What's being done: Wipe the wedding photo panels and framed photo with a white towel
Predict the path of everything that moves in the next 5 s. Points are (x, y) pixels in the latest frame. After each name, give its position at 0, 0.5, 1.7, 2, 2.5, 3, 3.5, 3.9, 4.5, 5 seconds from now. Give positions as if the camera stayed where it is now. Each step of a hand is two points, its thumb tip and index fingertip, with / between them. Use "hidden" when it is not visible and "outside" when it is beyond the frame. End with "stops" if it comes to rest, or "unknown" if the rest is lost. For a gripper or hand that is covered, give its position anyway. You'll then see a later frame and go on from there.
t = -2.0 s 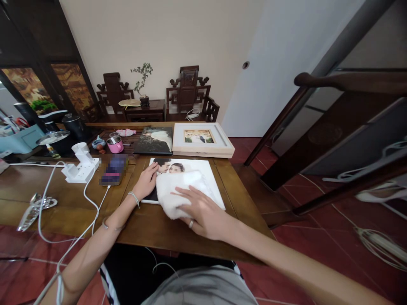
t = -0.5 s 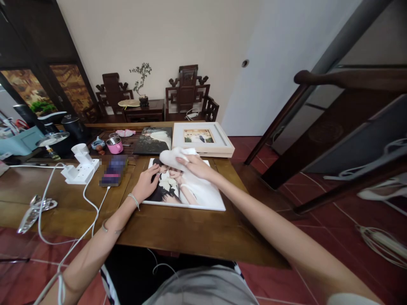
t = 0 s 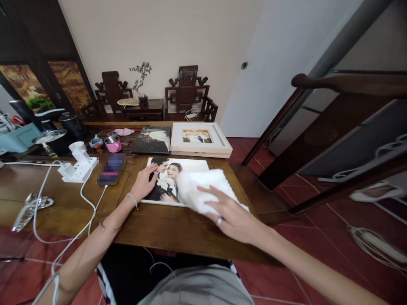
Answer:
white towel: (205, 191) (198, 161) (200, 170) (205, 205) (194, 159) (198, 199) (189, 162) (190, 201) (180, 162) (185, 193)
right hand: (205, 210)/(199, 211) (194, 172)/(190, 171) (194, 184)/(190, 182) (207, 228)/(201, 232) (190, 167)/(187, 168) (198, 222)/(186, 220) (180, 171)/(175, 171) (189, 225)/(178, 222) (171, 175)/(167, 175) (187, 217)/(176, 216)

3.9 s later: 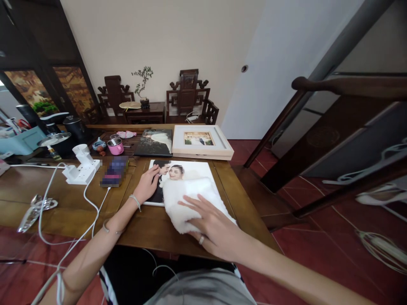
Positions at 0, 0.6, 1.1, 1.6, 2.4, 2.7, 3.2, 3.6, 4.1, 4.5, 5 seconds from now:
white towel: (192, 202) (182, 164) (187, 195) (184, 181) (180, 165) (181, 179) (189, 173) (172, 193) (177, 163) (183, 163) (210, 196)
left hand: (159, 174)/(163, 170) (158, 175)/(163, 169) (158, 175)/(163, 169) (158, 175)/(163, 169) (160, 175)/(166, 169) (159, 178)/(165, 168) (160, 176)/(164, 167) (153, 166)/(158, 161) (163, 178)/(168, 171) (163, 178)/(167, 170) (162, 176)/(164, 169)
right hand: (191, 227)/(180, 224) (173, 177)/(169, 177) (189, 218)/(178, 217) unknown

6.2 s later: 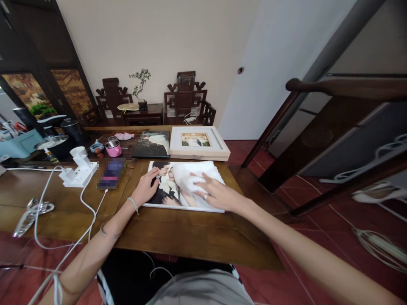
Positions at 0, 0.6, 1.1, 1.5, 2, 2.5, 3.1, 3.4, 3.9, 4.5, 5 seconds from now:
white towel: (196, 178) (202, 195) (192, 168) (196, 196) (186, 168) (190, 202) (181, 166) (186, 202) (179, 164) (186, 194) (171, 179)
left hand: (159, 179)/(163, 172) (159, 179)/(163, 172) (160, 179)/(163, 172) (159, 178)/(162, 171) (159, 178)/(163, 171) (159, 178)/(163, 171) (159, 178)/(163, 171) (158, 178)/(162, 171) (158, 178)/(163, 171) (158, 178)/(162, 171) (148, 166)/(153, 160)
right hand: (196, 191)/(190, 191) (202, 215)/(196, 219) (186, 175)/(182, 177) (193, 217)/(184, 217) (180, 180)/(173, 180) (185, 227)/(176, 224) (173, 180)/(169, 179) (184, 227)/(175, 224) (171, 175)/(167, 173) (188, 215)/(177, 212) (169, 199)/(164, 198)

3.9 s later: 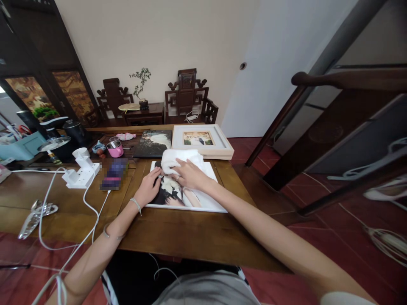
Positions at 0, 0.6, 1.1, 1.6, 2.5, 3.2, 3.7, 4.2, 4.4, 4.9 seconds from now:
white towel: (181, 164) (190, 195) (174, 179) (189, 168) (210, 174) (200, 163) (210, 206) (197, 168) (202, 179) (200, 174)
left hand: (161, 178)/(165, 171) (161, 178)/(164, 171) (150, 167)/(155, 160) (163, 179)/(166, 172) stops
right hand: (173, 176)/(169, 173) (192, 216)/(181, 213) (172, 199)/(167, 198) (185, 172)/(183, 178) (213, 182)/(213, 189) (197, 166)/(196, 171) (213, 227)/(211, 232) (207, 181)/(190, 181) (214, 199)/(194, 197) (212, 191)/(192, 189)

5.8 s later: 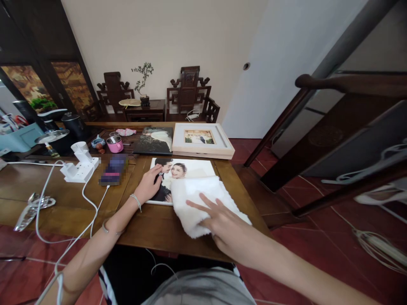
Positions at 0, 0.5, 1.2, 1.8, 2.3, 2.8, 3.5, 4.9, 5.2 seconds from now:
white towel: (203, 204) (193, 163) (191, 180) (194, 201) (184, 164) (189, 195) (178, 175) (209, 165) (215, 204)
left hand: (162, 176)/(166, 168) (162, 175)/(165, 168) (161, 175)/(166, 168) (161, 175)/(166, 168) (160, 175)/(166, 168) (161, 175)/(166, 168) (155, 165)/(159, 159) (161, 176)/(167, 169) (162, 176)/(165, 168)
right hand: (224, 233)/(194, 231) (187, 177)/(180, 176) (198, 200)/(178, 196) (200, 231)/(181, 224) (186, 180)/(171, 175) (196, 222)/(177, 215) (183, 196)/(166, 195) (218, 180)/(199, 177) (235, 232)/(207, 232)

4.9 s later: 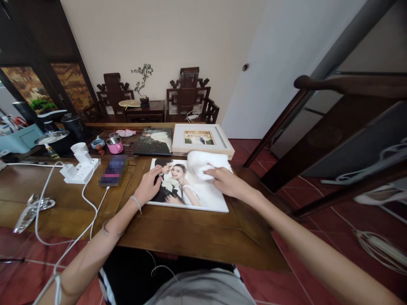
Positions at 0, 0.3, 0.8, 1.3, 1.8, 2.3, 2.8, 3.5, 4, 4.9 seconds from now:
white towel: (209, 166) (215, 205) (199, 164) (213, 207) (200, 163) (211, 210) (191, 163) (187, 178) (186, 178) (187, 168)
right hand: (218, 181)/(199, 178) (235, 234)/(208, 233) (206, 175)/(188, 174) (229, 238)/(201, 234) (204, 177)/(188, 173) (224, 241)/(197, 236) (184, 178)/(178, 176) (193, 198)/(175, 195) (191, 198)/(173, 194) (186, 184)/(172, 180)

